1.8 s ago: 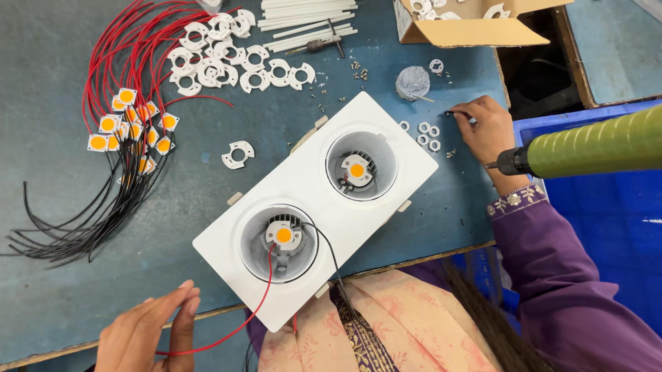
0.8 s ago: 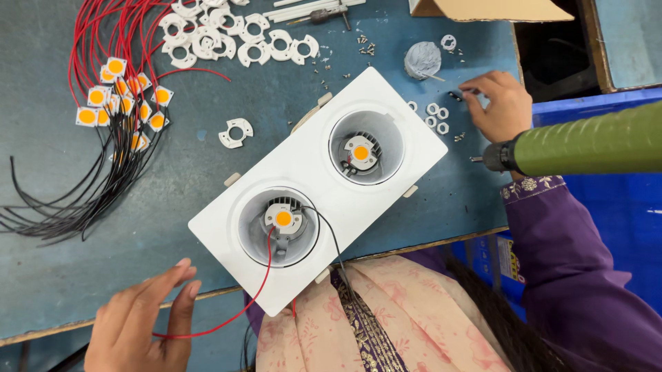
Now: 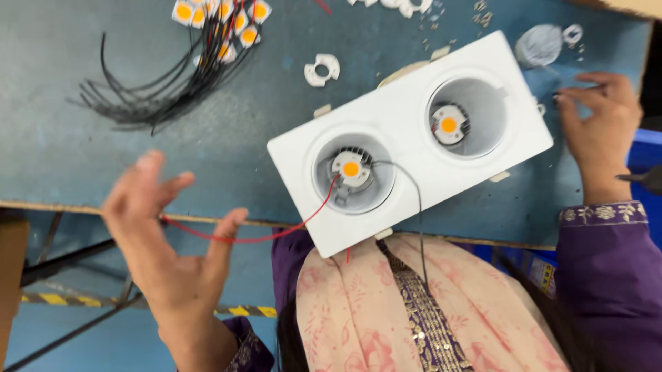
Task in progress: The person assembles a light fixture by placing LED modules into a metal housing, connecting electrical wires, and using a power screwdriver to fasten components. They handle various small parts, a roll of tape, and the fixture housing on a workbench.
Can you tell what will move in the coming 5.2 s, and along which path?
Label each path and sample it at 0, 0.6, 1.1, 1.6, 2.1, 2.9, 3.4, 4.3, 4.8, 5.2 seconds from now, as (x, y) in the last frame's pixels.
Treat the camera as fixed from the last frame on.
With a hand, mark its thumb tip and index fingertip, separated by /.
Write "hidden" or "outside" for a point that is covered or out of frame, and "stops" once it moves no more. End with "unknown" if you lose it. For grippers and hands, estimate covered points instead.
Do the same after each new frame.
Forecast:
red LED lead wire: (274, 236) (302, 266) (277, 171) (277, 201) (300, 216) (289, 233) (309, 214) (315, 202) (322, 201) (332, 211)
black LED lead wire: (419, 202) (419, 202) (406, 191) (309, 185) (305, 179) (274, 221) (311, 209) (316, 202) (325, 203) (336, 206)
left hand: (249, 205)/(165, 165) (264, 266)/(236, 204) (353, 241)/(341, 222) (281, 225)/(261, 192) (322, 219)/(313, 210) (290, 209)/(282, 190) (305, 219)/(286, 207) (311, 209)/(300, 187) (316, 210)/(302, 192) (323, 212)/(312, 203)
right hand: (569, 107)/(568, 100) (551, 164)/(552, 148) (410, 216)/(408, 200) (319, 204)/(303, 182) (356, 186)/(337, 176) (324, 230)/(311, 230) (355, 210)/(349, 200) (344, 205)/(322, 190) (346, 213)/(340, 193) (352, 213)/(342, 199)

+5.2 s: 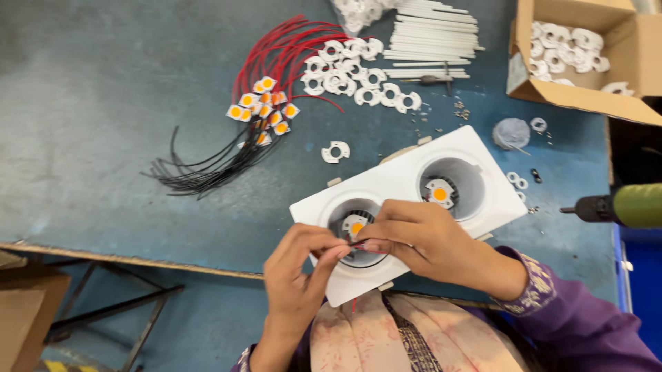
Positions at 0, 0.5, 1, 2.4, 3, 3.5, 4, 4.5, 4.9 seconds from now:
red LED lead wire: (354, 246) (355, 252) (366, 258) hidden hidden hidden hidden hidden hidden
left hand: (346, 247)/(338, 240) (347, 244)/(343, 240) (346, 243)/(338, 241) (350, 285)/(333, 252) (350, 281)/(332, 249) (351, 283)/(332, 249) (329, 269)/(325, 242) (346, 271)/(344, 255) (333, 284)/(327, 275)
right hand: (370, 247)/(362, 235) (367, 247)/(358, 237) (374, 242)/(361, 234) (374, 251)/(370, 243) (369, 261)/(366, 253) (365, 256)/(357, 250) (362, 247)/(348, 241) (351, 255)/(346, 245) (349, 264)/(347, 250)

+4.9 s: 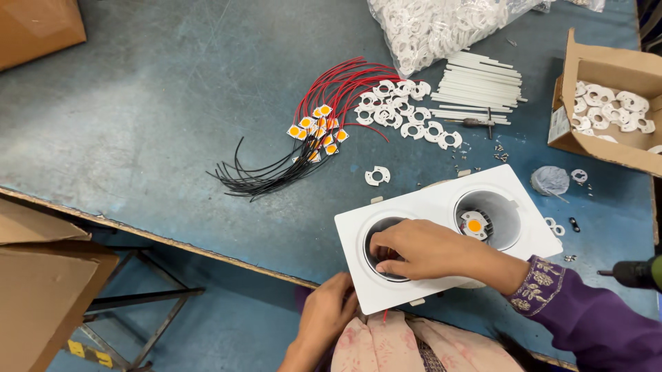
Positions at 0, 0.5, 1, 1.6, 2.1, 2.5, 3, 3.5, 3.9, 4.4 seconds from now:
red LED lead wire: hidden hidden hidden (394, 257) (394, 249) (397, 242) (351, 280) (347, 294) (350, 288) (309, 281)
black LED lead wire: hidden hidden hidden (320, 325) (381, 262) (382, 262) (384, 258) (384, 256) (387, 253) (385, 261)
left hand: (360, 292)/(355, 284) (327, 323)/(319, 321) (309, 338)/(300, 336) (289, 356)/(280, 347) (325, 318)/(323, 317) (362, 303)/(369, 303) (331, 318)/(323, 317) (316, 343)/(310, 334) (336, 323)/(324, 311) (361, 291)/(370, 291)
right hand: (381, 271)/(380, 259) (382, 267)/(385, 266) (388, 276)/(381, 269) (394, 261)/(381, 256) (392, 253)/(378, 248) (392, 248)/(375, 240) (386, 247)/(374, 241) (390, 248)/(374, 239) (389, 244)/(375, 237) (399, 249)/(388, 248)

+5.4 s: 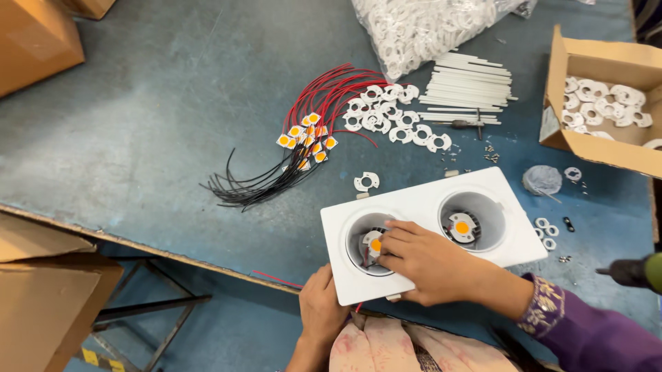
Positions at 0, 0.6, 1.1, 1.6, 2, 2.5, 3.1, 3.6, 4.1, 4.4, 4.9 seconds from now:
red LED lead wire: (279, 279) (279, 279) (358, 299) (308, 306) (298, 260) stops
left hand: (357, 285)/(352, 271) (355, 287)/(356, 280) (354, 285)/(360, 297) (271, 325)/(275, 311) (374, 256)/(369, 245) (379, 256)/(378, 256) (386, 253)/(386, 250) (386, 256)/(386, 256) (367, 254)/(380, 247) (373, 279)/(384, 250) (377, 305)/(368, 260)
right hand: (400, 302)/(381, 262) (401, 305)/(389, 268) (400, 304)/(388, 267) (406, 295)/(392, 255) (418, 273)/(412, 253) (424, 278)/(421, 275) stops

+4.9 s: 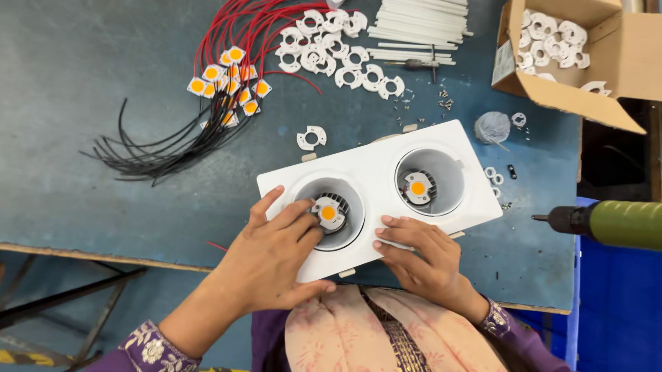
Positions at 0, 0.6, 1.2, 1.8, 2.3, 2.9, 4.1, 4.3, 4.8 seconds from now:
white twin-socket light fixture housing: (380, 199) (393, 186) (398, 164) (390, 181) (391, 179) (406, 188) (355, 204) stops
red LED lead wire: (218, 246) (218, 246) (218, 246) (218, 246) (218, 246) (218, 246) (218, 246) (218, 246) (232, 271)
black LED lead wire: hidden hidden hidden hidden hidden (268, 250) (268, 250) (268, 250) (254, 248)
white insulating sleeve tube: hidden hidden hidden hidden hidden (277, 12) (322, 277) (226, 265) (165, 295)
left hand: (333, 286)/(318, 235) (345, 283)/(338, 224) (350, 242)/(347, 209) (380, 35)/(380, 31) (363, 17)/(363, 3) (250, 88)/(248, 96) (284, 309)/(286, 298) (217, 297)/(221, 286) (159, 322)/(166, 304)
right hand: (380, 249)/(380, 243) (390, 254)/(390, 238) (422, 240)/(432, 205) (411, 230)/(414, 199) (412, 226)/(413, 197) (418, 237)/(421, 206) (318, 287)/(311, 269) (297, 265)/(289, 241) (225, 276)/(220, 275)

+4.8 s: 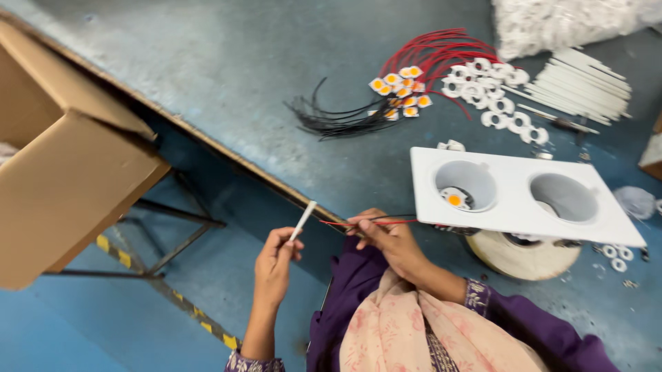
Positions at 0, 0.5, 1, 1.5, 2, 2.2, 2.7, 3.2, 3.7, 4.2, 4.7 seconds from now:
white twin-socket light fixture housing: (520, 196) (520, 196) (520, 196) (520, 196) (520, 196) (520, 196) (520, 196) (545, 197) (538, 209) (524, 219) (519, 220)
red LED lead wire: (372, 221) (380, 216) (381, 214) (381, 217) (391, 218) (393, 221) (383, 228) (366, 238) (350, 248) (358, 249) (365, 250)
white insulating sleeve tube: (301, 223) (298, 239) (293, 241) (297, 246) (302, 252) (305, 252) (321, 252) (426, 228) (380, 238) (386, 262) hidden
left hand: (288, 241)/(297, 231) (295, 242)/(298, 239) (291, 244)/(293, 242) (294, 247)/(295, 244) (321, 251)/(319, 242) (324, 248)/(323, 242) (338, 248)/(336, 243) (426, 232)/(422, 227) (413, 228)/(409, 222) (407, 231)/(415, 234) (423, 230)/(422, 218)
right hand: (364, 223)/(352, 225) (370, 218)/(363, 219) (369, 216)/(362, 218) (367, 221)/(361, 223) (365, 223)/(360, 226) (366, 225)/(359, 228) (375, 250)/(364, 246) (494, 240)/(506, 190) (470, 247)/(488, 217) (465, 254)/(476, 228) (462, 257)/(474, 227)

